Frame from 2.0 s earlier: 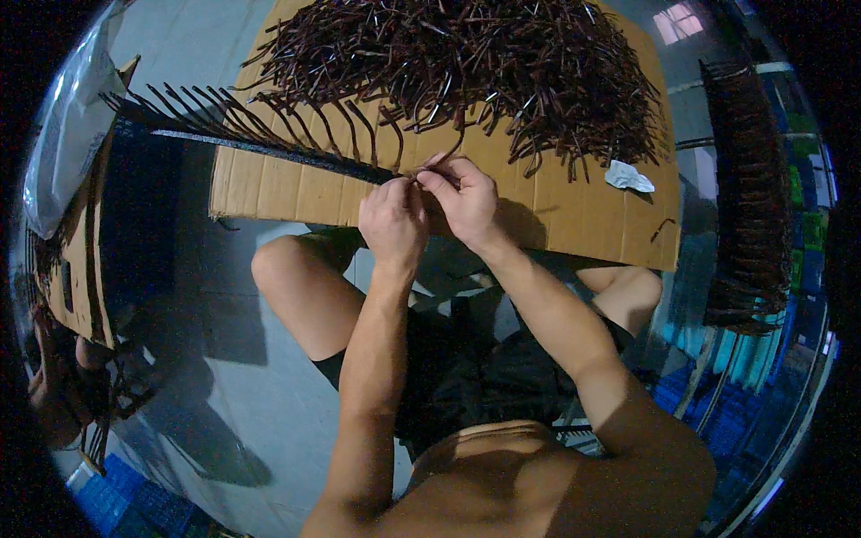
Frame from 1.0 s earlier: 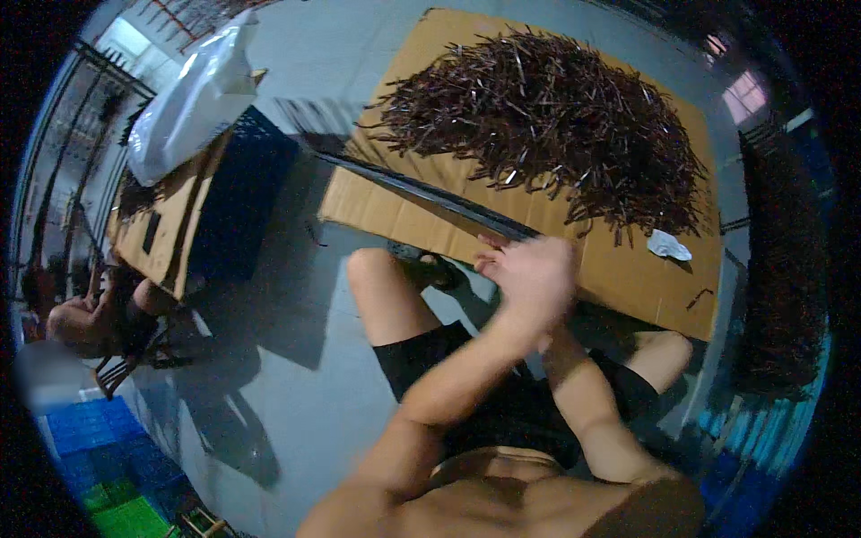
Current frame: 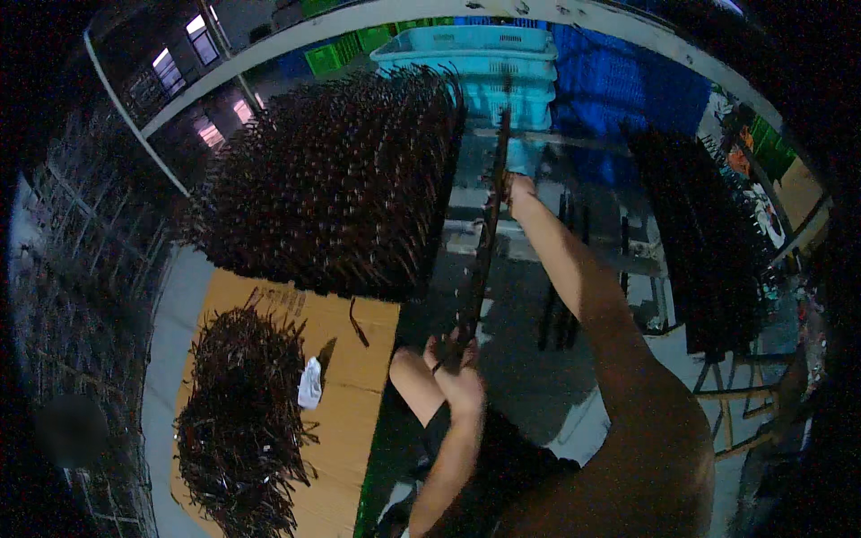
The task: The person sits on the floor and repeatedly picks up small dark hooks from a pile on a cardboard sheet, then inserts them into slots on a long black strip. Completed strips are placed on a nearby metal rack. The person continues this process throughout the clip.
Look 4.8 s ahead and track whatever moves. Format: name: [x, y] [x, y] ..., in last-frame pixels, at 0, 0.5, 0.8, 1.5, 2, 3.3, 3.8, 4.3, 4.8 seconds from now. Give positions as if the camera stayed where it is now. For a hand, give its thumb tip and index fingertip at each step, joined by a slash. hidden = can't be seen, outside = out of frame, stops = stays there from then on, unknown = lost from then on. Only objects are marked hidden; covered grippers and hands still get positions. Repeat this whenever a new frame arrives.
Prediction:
black strip with hooks: [487, 235] [438, 202] [441, 204] hidden hidden hidden hidden hidden hidden
long black slotted strip: hidden hidden hidden [616, 258] [334, 488] [325, 479] [316, 489] stops
curved brown hook: hidden hidden hidden hidden hidden [293, 506] [281, 532] stops
left hand: [463, 350]/[430, 336] [428, 308]/[411, 300] [435, 341]/[431, 334] [427, 458]/[427, 434] outside [312, 537]/[310, 537] stops
right hand: [506, 172]/[499, 178] [503, 172]/[505, 166] [634, 211]/[634, 195] [624, 300]/[599, 281] [350, 496]/[343, 494] [281, 502]/[288, 500] [299, 537]/[298, 533] outside/[299, 534] [291, 529]/[292, 525]

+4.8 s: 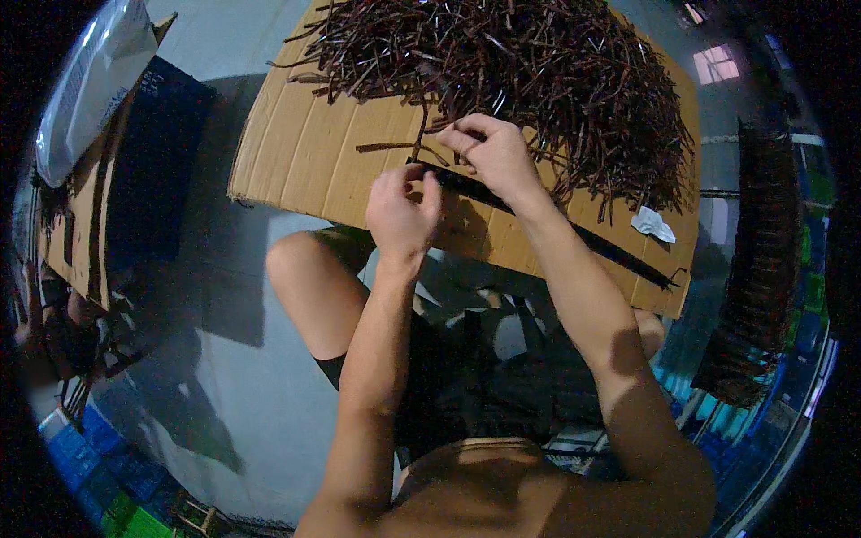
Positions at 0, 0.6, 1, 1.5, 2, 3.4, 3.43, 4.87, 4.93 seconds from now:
long black slotted strip: [554, 219] [547, 218] [550, 219] [509, 215] stops
curved brown hook: [424, 121] [418, 124] [417, 122] [331, 111] [341, 107] [344, 119] [344, 119] [338, 119] [337, 119]
curved brown hook: [444, 128] [458, 136] [448, 146] [351, 116] [363, 112] [369, 120] [369, 120] [358, 120] [358, 120]
curved brown hook: hidden hidden hidden hidden hidden [416, 120] [416, 121] [381, 124] [381, 124]
left hand: [426, 169]/[416, 164] [438, 170]/[430, 168] [436, 170]/[429, 168] [362, 157]/[353, 154] [398, 160]/[391, 154] [392, 166]/[384, 164] [391, 167]/[384, 163] [416, 175]/[407, 170] [415, 174]/[405, 172]
right hand: [440, 138]/[443, 138] [441, 149]/[447, 145] [432, 160]/[442, 151] [449, 131]/[442, 115] [431, 128]/[433, 118] [403, 143]/[407, 138] [403, 144]/[406, 140] [429, 134]/[426, 138] [430, 133]/[429, 138]

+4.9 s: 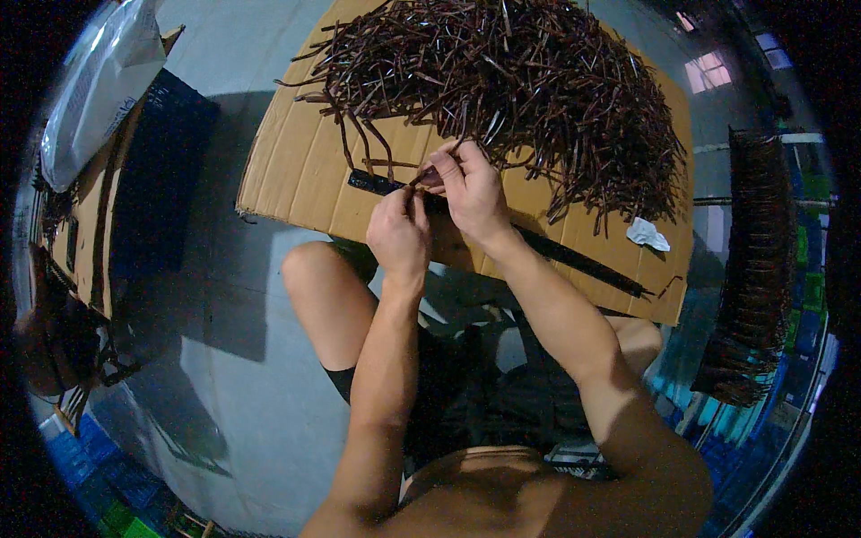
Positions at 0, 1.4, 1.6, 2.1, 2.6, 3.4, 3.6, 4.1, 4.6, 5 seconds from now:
long black slotted strip: [503, 227] [481, 223] [505, 232] [511, 233] [509, 237] [510, 234] [511, 234] [511, 234] [517, 242] [520, 239]
curved brown hook: [344, 140] [310, 136] [355, 134] [348, 125] [346, 131] [347, 131] [349, 130] [346, 127] [336, 122] [344, 132]
curved brown hook: [365, 141] [325, 140] [372, 139] [363, 133] [361, 137] [364, 137] [365, 137] [363, 133] [350, 131] [356, 137]
curved brown hook: [386, 145] [346, 148] [393, 144] [383, 141] [380, 145] [384, 145] [384, 146] [383, 143] [367, 138] [369, 142]
curved brown hook: [452, 147] [383, 151] [426, 152] [415, 150] [413, 150] [416, 152] [417, 151] [414, 148] [394, 145] [394, 146]
curved brown hook: hidden hidden hidden [486, 137] [478, 163] [442, 162] [444, 161] [442, 157] [421, 153] [419, 156]
curved brown hook: hidden hidden hidden hidden hidden [488, 151] [491, 159] [507, 172] [489, 177] [472, 172]
left hand: [419, 194]/[409, 192] [427, 193]/[417, 190] [451, 198]/[440, 193] [444, 199]/[436, 194] [443, 199]/[437, 198] [467, 208]/[457, 200] [466, 207]/[457, 200] [465, 206]/[458, 203] [454, 204]/[448, 205] [460, 208]/[448, 204]
right hand: [434, 155]/[432, 159] [425, 161]/[434, 159] [477, 177]/[485, 169] [476, 166]/[475, 160] [459, 186]/[462, 178] [493, 151]/[492, 134] [495, 167]/[498, 153] [489, 181]/[488, 180] [471, 189]/[477, 185] [463, 200]/[469, 196]

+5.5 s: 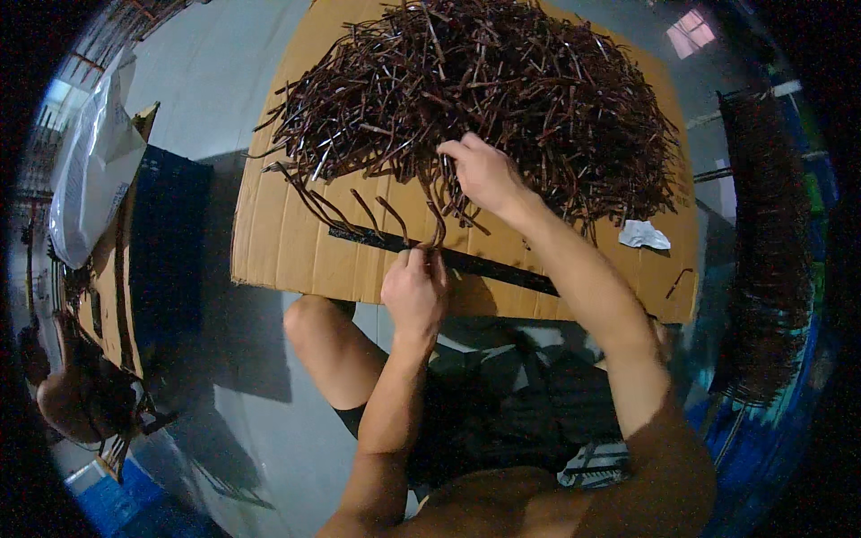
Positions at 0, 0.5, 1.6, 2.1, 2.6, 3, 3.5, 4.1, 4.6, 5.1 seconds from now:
long black slotted strip: [478, 266] [442, 268] [455, 269] [462, 265] [444, 260] stops
curved brown hook: [304, 199] [262, 228] [264, 217] [267, 211] [252, 208] [247, 203] hidden hidden hidden hidden
curved brown hook: [315, 203] [273, 229] [279, 217] hidden hidden hidden hidden hidden hidden hidden
curved brown hook: [334, 208] [282, 233] [288, 219] [290, 215] hidden hidden hidden hidden hidden hidden
curved brown hook: [366, 208] [306, 228] [311, 215] [314, 212] [291, 205] [288, 201] [284, 202] [286, 199] [289, 196] [283, 201]
curved brown hook: [397, 217] [335, 231] [338, 215] [341, 213] [317, 207] [315, 205] [310, 205] [312, 202] [314, 200] [308, 204]
curved brown hook: [440, 225] [378, 229] [379, 215] [382, 213] [356, 206] [350, 204] stops
curved brown hook: hidden [469, 191] [435, 219] [411, 219] [382, 211] [377, 208] [373, 208] [373, 205] [375, 202] [369, 206]
curved brown hook: hidden hidden hidden hidden [445, 216] [442, 198] [419, 219] [400, 213] [402, 206] [395, 212]
left hand: [432, 254]/[423, 251] [414, 266]/[402, 267] [412, 257]/[408, 259] [419, 265]/[408, 267] [419, 253]/[412, 250] [415, 251]/[409, 255] [413, 253]/[406, 255] [426, 255]/[420, 254] stops
right hand: [462, 165]/[444, 154] [477, 170]/[467, 166] [422, 244]/[426, 236] [425, 235]/[429, 226] [438, 217]/[441, 213] [422, 234]/[426, 225] [413, 243]/[419, 238] [454, 190]/[469, 198] [440, 226]/[439, 218] [438, 236]/[442, 232]

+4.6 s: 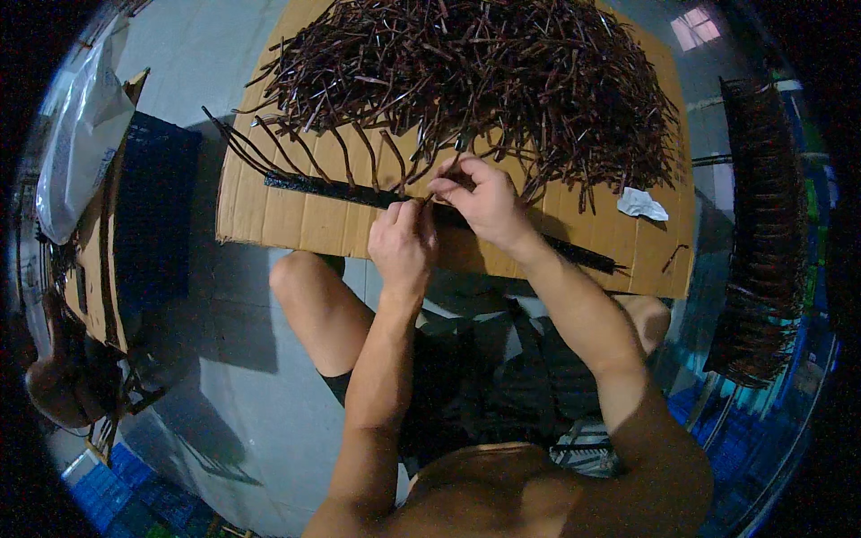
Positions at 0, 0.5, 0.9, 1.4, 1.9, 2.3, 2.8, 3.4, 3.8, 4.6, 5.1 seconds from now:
long black slotted strip: [439, 214] [442, 215] [435, 210] [435, 210] [431, 213] [424, 211] [427, 211] [429, 211] [435, 213] [421, 210] [417, 208]
curved brown hook: hidden hidden hidden hidden [488, 177] [451, 164] [454, 172] [462, 174] [431, 181] hidden hidden
curved brown hook: hidden hidden hidden hidden hidden hidden hidden hidden hidden [490, 143] [463, 132]
left hand: [426, 213]/[419, 203] [426, 208]/[420, 208] [405, 209]/[399, 208] [432, 206]/[422, 203] [428, 208]/[418, 203] [428, 209]/[420, 208] [426, 209]/[421, 209] [426, 209]/[420, 209] [421, 212]/[417, 208] [429, 211]/[418, 205] [427, 207]/[415, 203]
right hand: [438, 178]/[437, 171] [435, 188]/[440, 185] [472, 151]/[481, 138] [500, 126]/[503, 116] [500, 149]/[483, 145] [445, 170]/[444, 150] [434, 190]/[443, 186] [436, 194]/[445, 189] [419, 199]/[427, 191] [516, 151]/[506, 146] [459, 167]/[462, 157]

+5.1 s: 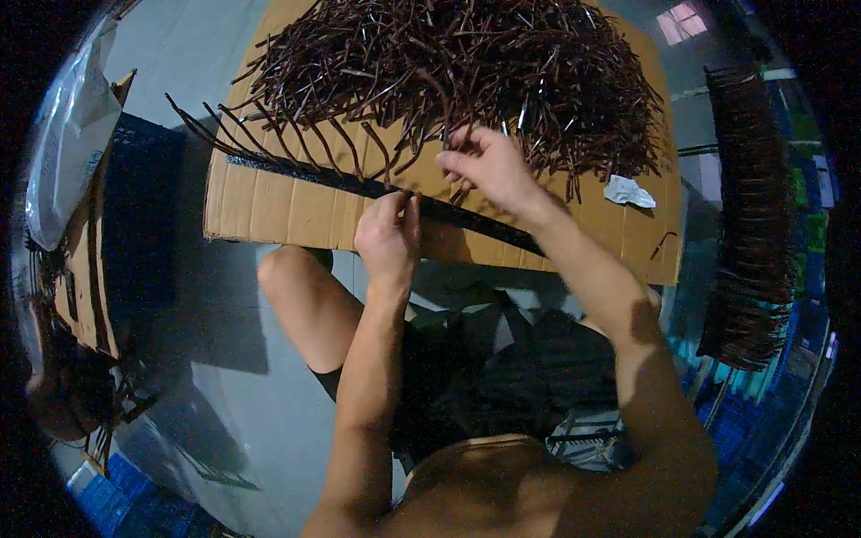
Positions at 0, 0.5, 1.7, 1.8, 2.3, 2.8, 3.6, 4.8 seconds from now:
long black slotted strip: [401, 200] [398, 197] [398, 200] [403, 199] [404, 200] [387, 202] [385, 197] [376, 192]
curved brown hook: [445, 124] [444, 169] hidden hidden hidden hidden hidden hidden
curved brown hook: hidden hidden hidden hidden hidden hidden [473, 162] [444, 187]
left hand: [411, 199]/[399, 196] [409, 202]/[403, 198] [434, 212]/[424, 205] [434, 213]/[426, 204] [447, 213]/[436, 207] [421, 207]/[411, 206] [412, 209]/[406, 210] [416, 207]/[408, 201]
right hand: [442, 159]/[445, 148] [416, 186]/[423, 179] [447, 189]/[449, 181] [442, 194]/[443, 184] [460, 170]/[466, 166] [476, 179]/[487, 159] [476, 143]/[462, 132] [422, 201]/[423, 192]

